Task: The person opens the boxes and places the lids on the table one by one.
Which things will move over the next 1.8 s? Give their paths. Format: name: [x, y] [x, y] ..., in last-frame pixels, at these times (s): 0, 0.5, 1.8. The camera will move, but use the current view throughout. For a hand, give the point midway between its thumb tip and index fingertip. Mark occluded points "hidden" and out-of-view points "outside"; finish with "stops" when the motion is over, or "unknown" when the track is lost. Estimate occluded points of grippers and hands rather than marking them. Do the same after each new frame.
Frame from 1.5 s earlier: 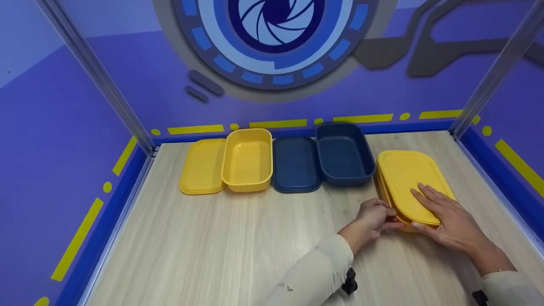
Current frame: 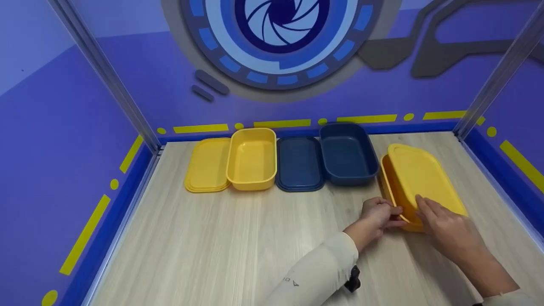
yellow plastic lid: [427, 182] [440, 165] [469, 174]
right hand: [416, 207] [456, 191] [505, 188]

